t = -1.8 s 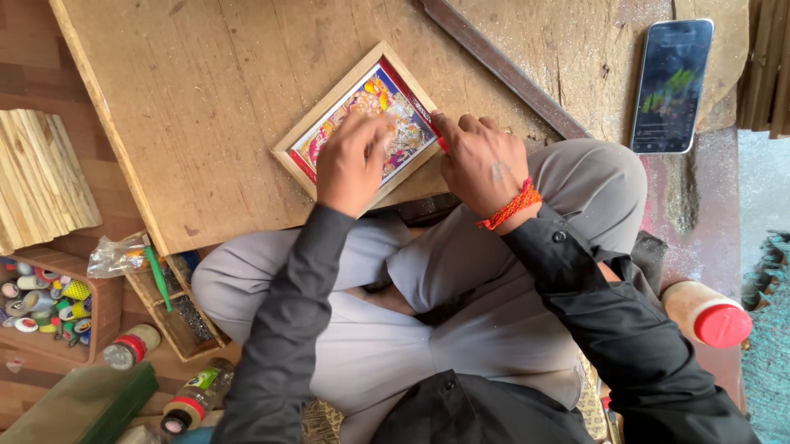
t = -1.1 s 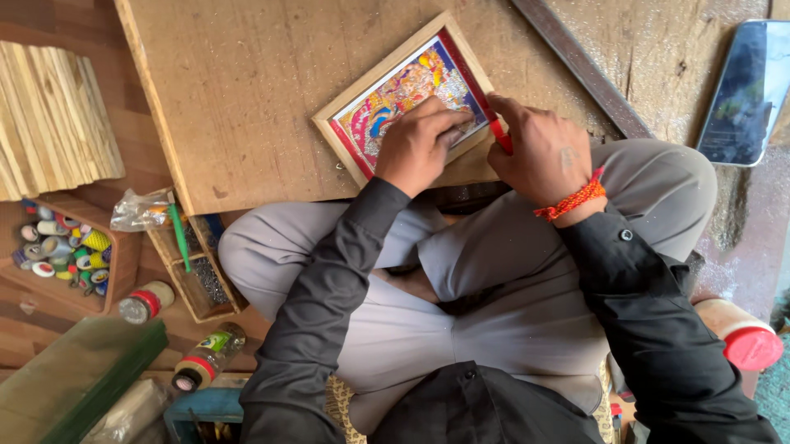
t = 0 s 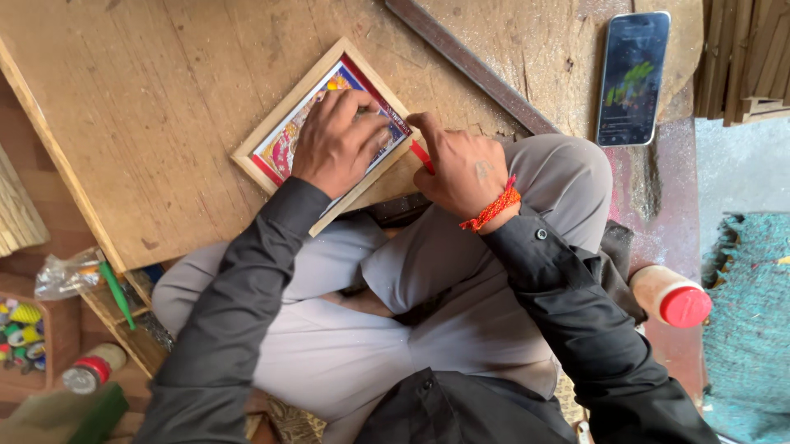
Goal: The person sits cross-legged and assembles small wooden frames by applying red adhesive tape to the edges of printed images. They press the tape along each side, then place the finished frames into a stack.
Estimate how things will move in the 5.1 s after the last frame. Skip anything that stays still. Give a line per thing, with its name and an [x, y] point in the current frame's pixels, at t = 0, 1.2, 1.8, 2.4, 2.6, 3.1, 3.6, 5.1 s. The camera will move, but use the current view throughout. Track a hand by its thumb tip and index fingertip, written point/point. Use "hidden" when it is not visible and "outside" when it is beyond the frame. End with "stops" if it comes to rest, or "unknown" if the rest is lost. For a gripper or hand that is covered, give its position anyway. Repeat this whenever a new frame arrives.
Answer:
wooden frame with deity picture: [327, 133] [234, 114] outside stops
wooden frame with deity picture: hidden hidden outside [221, 107] [210, 68] [299, 142] [287, 140] [281, 145]
red tape roll: [422, 157] [457, 101] [443, 110] [435, 112] [444, 98] [395, 135] [383, 138] hidden
left hand: [386, 135]/[387, 118] [285, 200]/[278, 183] outside [164, 150]/[170, 153] [201, 166]/[184, 157] [362, 194]/[354, 167] [367, 150]/[374, 139] [318, 64]/[299, 60]
right hand: [426, 166]/[412, 117] [454, 99]/[488, 42] [436, 110]/[463, 41] [428, 110]/[463, 38] [437, 98]/[483, 28] [388, 145]/[418, 56] [386, 149]/[382, 90] [380, 169]/[366, 140]

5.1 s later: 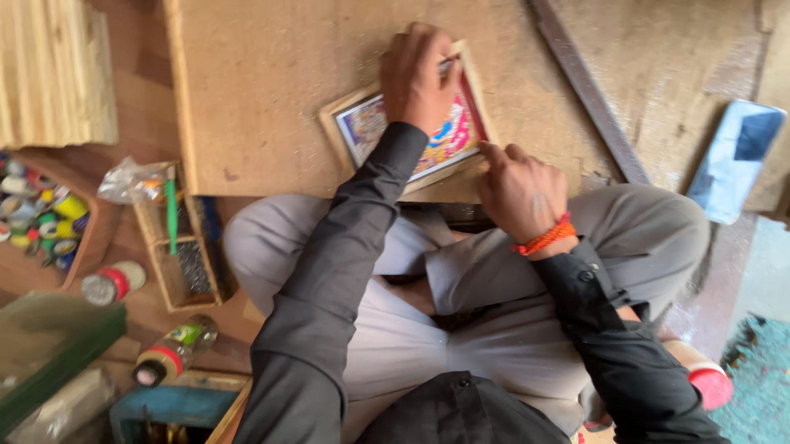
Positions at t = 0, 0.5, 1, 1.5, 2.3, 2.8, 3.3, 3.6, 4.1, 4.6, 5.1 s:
wooden frame with deity picture: [405, 123] [423, 117] [421, 133] [420, 128] [421, 126] [433, 119] [428, 120] [420, 120] [419, 122] [427, 126] [420, 131]
red tape roll: hidden [491, 160] [498, 161] [499, 160] [500, 163] [501, 162] [501, 161] [504, 166] [502, 157] [504, 171] [558, 139]
small clear glass strip: [544, 63] [544, 63] [544, 63] [544, 63] [544, 63] [519, 102] [496, 137] [477, 140] [497, 120] [517, 98] [538, 75]
left hand: [455, 62]/[444, 53] [445, 144]/[460, 147] [440, 118]/[471, 113] [427, 90]/[446, 57] [421, 98]/[453, 69] [530, 75]/[540, 64] [471, 134]/[484, 114] [472, 145]/[477, 135] [480, 146]/[487, 137] [481, 146]/[485, 137] [473, 106]/[486, 93]
right hand: [484, 174]/[480, 144] [487, 172]/[494, 127] [490, 167]/[496, 124] [489, 168]/[498, 124] [491, 172]/[498, 125] [492, 170]/[500, 122] [499, 169]/[512, 123] [497, 168]/[504, 126] [505, 169]/[499, 127] [505, 183]/[507, 125] [560, 132]/[606, 96]

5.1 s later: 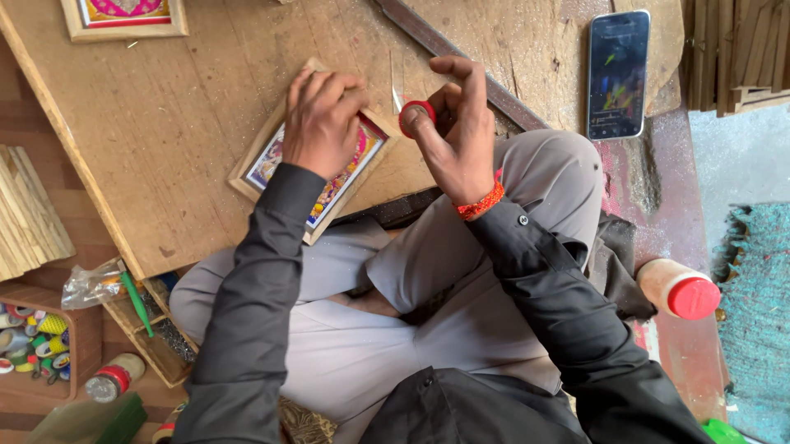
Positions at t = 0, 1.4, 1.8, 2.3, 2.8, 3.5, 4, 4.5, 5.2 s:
wooden frame with deity picture: [315, 150] [326, 157] [326, 157] [327, 153] [327, 157] [298, 148] [293, 150] [297, 149] [291, 150]
red tape roll: [417, 118] [391, 139] [410, 170] [405, 195] hidden hidden [382, 160] stops
left hand: [357, 110]/[360, 93] [378, 158]/[377, 142] [385, 147]/[389, 149] [382, 103]/[372, 104] [381, 100]/[369, 104] [313, 79]/[298, 88] [349, 146]/[371, 139] [300, 109]/[307, 71] [359, 110]/[352, 108]
right hand: [417, 111]/[440, 63] [388, 146]/[404, 95] [399, 171]/[407, 165] [406, 207]/[405, 189] [410, 202]/[410, 185] [384, 166]/[367, 137] [377, 171]/[365, 132] [380, 166]/[367, 128] [383, 169]/[372, 130]

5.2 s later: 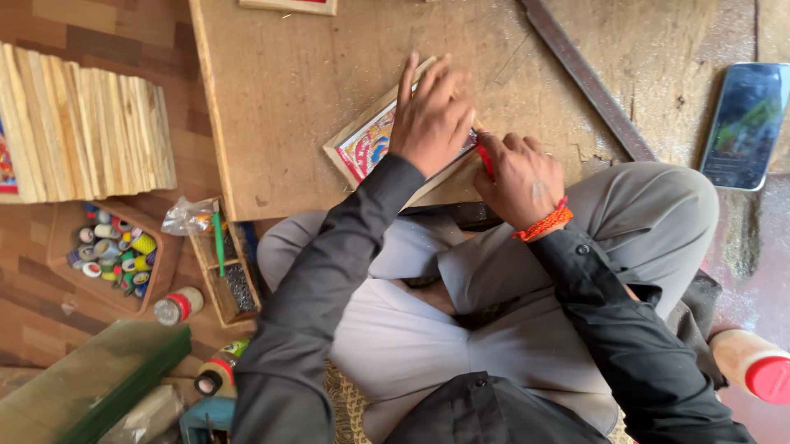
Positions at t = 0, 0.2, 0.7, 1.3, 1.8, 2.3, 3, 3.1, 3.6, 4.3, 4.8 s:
wooden frame with deity picture: [401, 136] [404, 135] [408, 136] [402, 139] [400, 134] [404, 136] outside outside stops
wooden frame with deity picture: hidden hidden hidden hidden hidden hidden hidden hidden outside [411, 98] [422, 122]
red tape roll: [485, 160] [486, 160] [484, 155] [494, 164] [494, 162] [500, 169] [496, 151] [492, 151] [510, 133] [566, 104] [562, 104]
small clear glass strip: [511, 59] [503, 70] [483, 97] [461, 127] [462, 135] [486, 114] [527, 79] [533, 74] stops
left hand: [472, 113]/[464, 110] [522, 69]/[509, 51] [459, 110]/[463, 90] [454, 151]/[461, 138] [459, 148]/[459, 140] [465, 160]/[451, 142] unknown
right hand: [482, 172]/[481, 133] [485, 178]/[486, 146] [489, 170]/[483, 134] [489, 169]/[481, 133] [494, 170]/[479, 131] [499, 163]/[513, 117] [490, 147]/[511, 100] [489, 149]/[509, 101] [511, 131]/[547, 75] [575, 101]/[630, 55] [565, 101]/[610, 60]

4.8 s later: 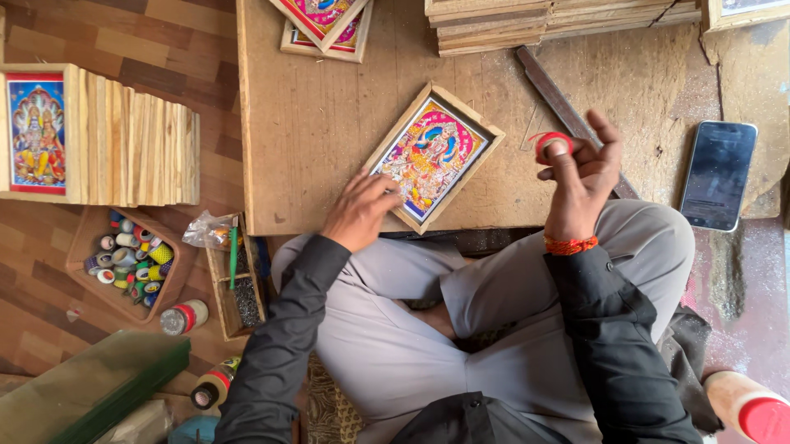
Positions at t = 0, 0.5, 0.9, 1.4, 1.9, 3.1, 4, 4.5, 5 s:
wooden frame with deity picture: [432, 157] [428, 155] [428, 155] [429, 155] [428, 158] [430, 162] [426, 169] [430, 171] [424, 172]
red tape roll: [554, 147] [501, 165] [509, 162] hidden hidden hidden [499, 172] stops
left hand: [394, 207]/[403, 196] [478, 170]/[485, 164] [460, 127]/[456, 134] [437, 99]/[429, 105] [439, 99]/[431, 105] [442, 106]/[432, 110] [462, 169]/[481, 160] [445, 148]/[438, 113] [485, 152]/[475, 150]
right hand: [557, 143]/[595, 113] [496, 170]/[525, 128] [501, 162]/[507, 153] [501, 154]/[488, 144] [503, 155]/[489, 142] [504, 165]/[488, 152] [499, 180]/[491, 148] [500, 180]/[493, 148] [496, 189]/[495, 156]

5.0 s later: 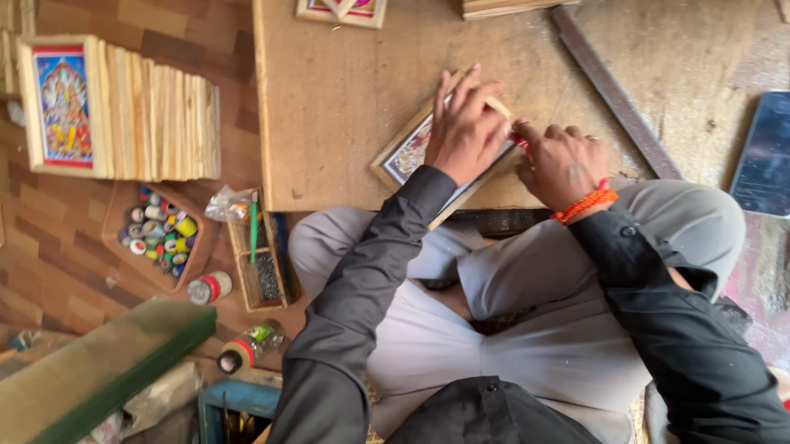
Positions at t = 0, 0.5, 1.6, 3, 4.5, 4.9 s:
wooden frame with deity picture: [444, 148] [446, 149] [446, 147] [420, 132] [462, 154] [461, 153]
red tape roll: [522, 144] hidden [529, 153] [539, 142] [530, 201] hidden
small clear glass strip: hidden hidden [498, 145] [531, 66] stops
left hand: [512, 126]/[501, 124] [556, 88]/[558, 81] [483, 153]/[496, 142] [385, 100]/[373, 94] [518, 110]/[510, 111] [518, 110]/[511, 112]
right hand: [522, 166]/[523, 130] [519, 180]/[526, 165] [530, 163]/[521, 124] [530, 141]/[543, 96] [530, 212]/[530, 199] [533, 215]/[529, 187]

